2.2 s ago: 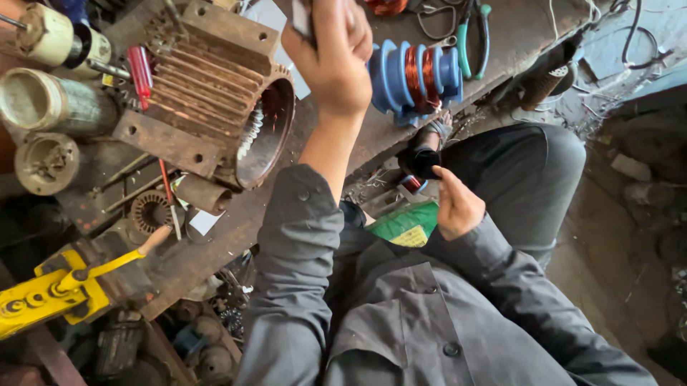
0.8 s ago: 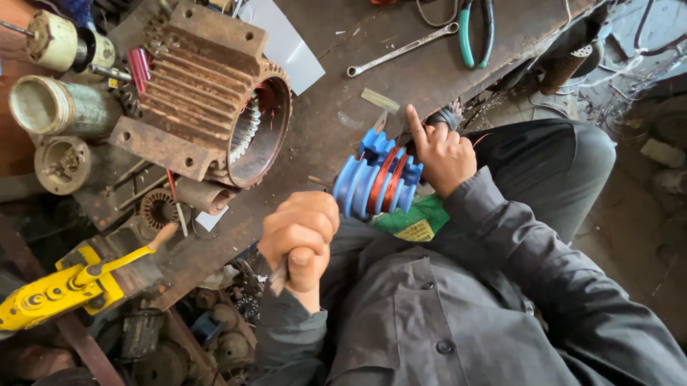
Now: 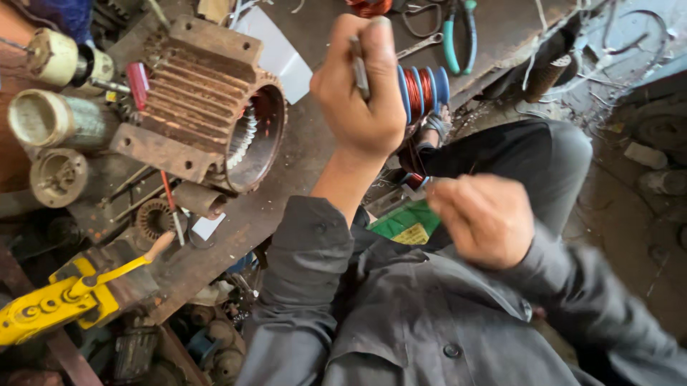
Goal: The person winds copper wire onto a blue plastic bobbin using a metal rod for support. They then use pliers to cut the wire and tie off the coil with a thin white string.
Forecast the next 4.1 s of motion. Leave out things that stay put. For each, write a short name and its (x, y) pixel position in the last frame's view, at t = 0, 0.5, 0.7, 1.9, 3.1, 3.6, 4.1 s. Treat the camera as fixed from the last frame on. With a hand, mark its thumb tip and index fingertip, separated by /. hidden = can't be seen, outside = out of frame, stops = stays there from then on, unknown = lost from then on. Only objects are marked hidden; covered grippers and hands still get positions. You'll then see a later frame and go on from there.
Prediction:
blue plastic bobbin on a metal bar: (419, 92) (431, 114) (423, 89) (337, 139) (415, 93) (439, 116) (417, 116)
strand of copper wire: (421, 163) hidden hidden (421, 177) hidden hidden hidden
left hand: (369, 33)/(377, 55) (422, 68)/(415, 81) (393, 24)/(396, 42) (228, 147)/(250, 157) (379, 28)/(383, 48) (431, 67)/(422, 77) (402, 87)/(391, 91)
right hand: (437, 201)/(434, 192) (416, 112)/(411, 105) (403, 155)/(397, 155) (388, 196)/(376, 168) (389, 170)/(383, 170) (469, 118)/(451, 102) (437, 76)/(417, 77)

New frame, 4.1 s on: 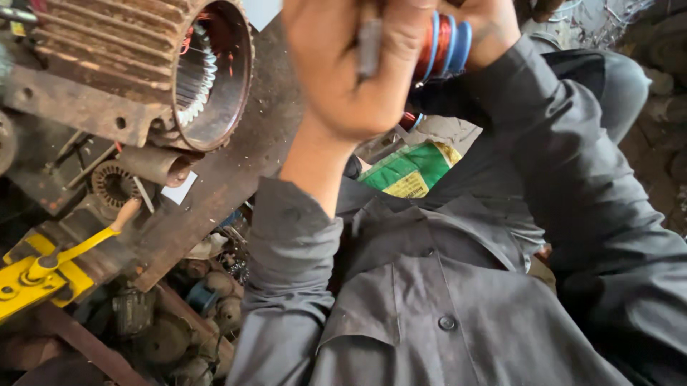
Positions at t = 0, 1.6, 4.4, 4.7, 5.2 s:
blue plastic bobbin on a metal bar: (442, 47) (457, 11) (481, 3) (472, 9) (454, 20)
left hand: outside/(402, 6) outside outside unknown

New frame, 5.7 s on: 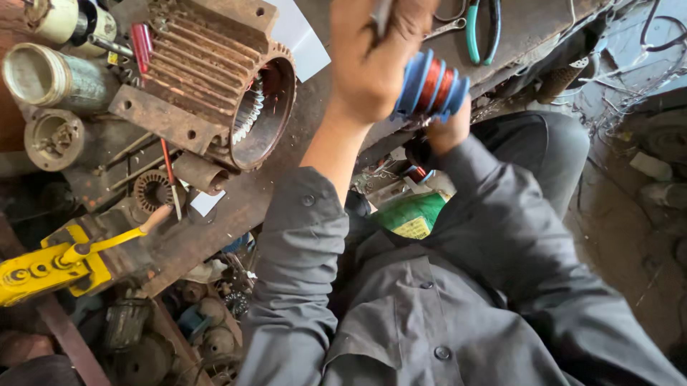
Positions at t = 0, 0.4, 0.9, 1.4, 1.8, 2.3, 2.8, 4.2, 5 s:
blue plastic bobbin on a metal bar: (429, 86) (414, 67) (395, 53) (380, 64) (394, 61) (400, 46) (393, 25) (411, 63) (347, 223)
strand of copper wire: hidden (423, 101) (413, 95) (422, 39) (438, 142) (433, 164) hidden hidden hidden
left hand: outside/(427, 6) outside/(371, 1) (433, 68)/outside (409, 95)/(349, 12) (423, 87)/(366, 14) (429, 73)/(373, 1) (424, 49)/outside (419, 103)/(410, 97) (358, 241)/(358, 232)
right hand: (418, 88)/(417, 74) (405, 135)/(423, 98) (400, 138)/(412, 97) (430, 43)/(430, 22) (467, 178)/(455, 164) (433, 102)/(461, 21) (471, 11)/outside (465, 48)/(425, 30) (367, 194)/(346, 201)

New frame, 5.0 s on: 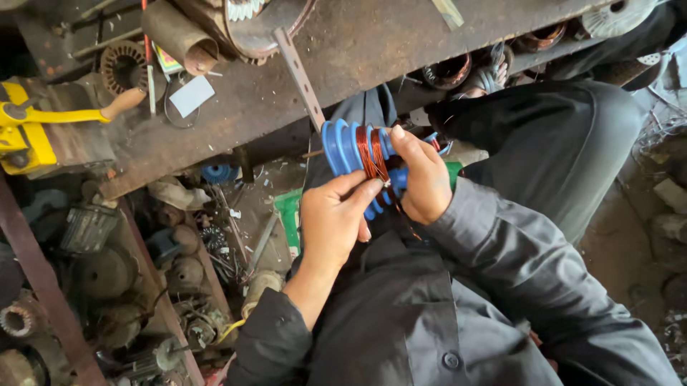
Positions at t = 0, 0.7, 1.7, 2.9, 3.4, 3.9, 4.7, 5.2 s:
blue plastic bobbin on a metal bar: (367, 161) (374, 158) (374, 150) (372, 145) (374, 134) (370, 133) (377, 138) (378, 140)
thin white string: hidden hidden outside (513, 78) (416, 102) (416, 106) (454, 116) (453, 117)
left hand: (376, 185)/(377, 177) (381, 168)/(380, 164) (383, 163)/(383, 158) (387, 162)/(389, 165) (382, 155)/(384, 150) stops
right hand: (401, 132)/(372, 136) (503, 121)/(503, 109) (637, 28)/(636, 24) (406, 179)/(409, 167) (414, 134)/(410, 96) (390, 177)/(387, 168) (428, 161)/(433, 157) (420, 167)/(426, 164)

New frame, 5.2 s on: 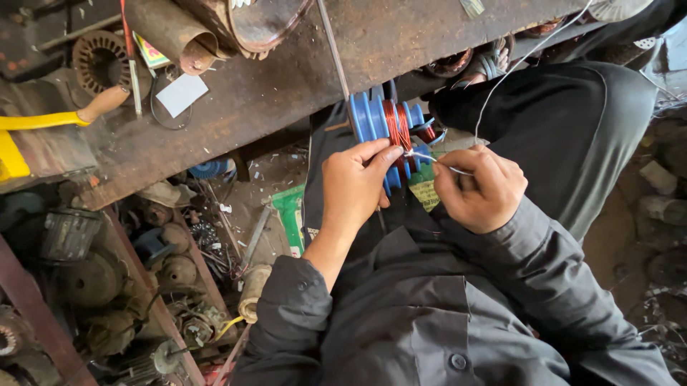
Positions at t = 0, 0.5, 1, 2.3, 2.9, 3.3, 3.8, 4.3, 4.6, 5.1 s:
thin white string: (483, 109) (481, 107) (480, 106) (469, 102) (474, 96) (476, 100) (473, 99) (470, 99) stops
left hand: (398, 149)/(394, 143) (403, 147)/(392, 141) (399, 146)/(385, 138) (400, 144)/(389, 136) (384, 150)/(386, 131) (390, 163)/(389, 149) (387, 154)/(394, 162) (386, 159)/(386, 151) (379, 157)/(377, 150) (386, 159)/(386, 159)
right hand: (439, 163)/(447, 160) (432, 169)/(439, 168) (436, 167)/(441, 169) (405, 165)/(406, 151) (398, 165)/(405, 152) (399, 169)/(405, 154) stops

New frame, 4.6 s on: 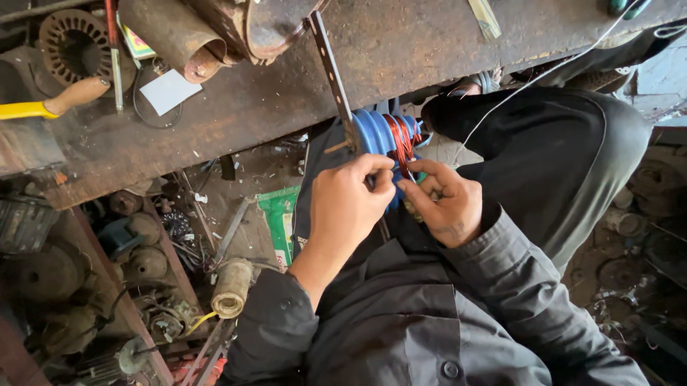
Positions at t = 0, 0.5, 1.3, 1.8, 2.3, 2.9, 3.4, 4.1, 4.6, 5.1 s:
blue plastic bobbin on a metal bar: (389, 139) (387, 140) (386, 142) (389, 142) (387, 136) (384, 142) (384, 145) (380, 157) stops
thin white string: (485, 118) (483, 118) (483, 117) (482, 116) (484, 114) (498, 121) (505, 126) (513, 186) (498, 144) (487, 136)
left hand: (389, 169)/(388, 161) (394, 170)/(393, 169) (389, 174)/(387, 163) (407, 188)/(402, 173) (408, 176)/(427, 162) (408, 183)/(409, 169) (407, 190)/(407, 175) (386, 201)/(384, 204) (394, 202)/(385, 194) (375, 184)/(363, 176)
right hand: (402, 186)/(409, 168) (405, 186)/(409, 168) (405, 190)/(418, 185) (410, 190)/(404, 178) (424, 191)/(421, 182) (429, 177)/(426, 166) (425, 195)/(413, 188) (420, 244)/(417, 232) (397, 199)/(397, 187) (421, 185)/(428, 186)

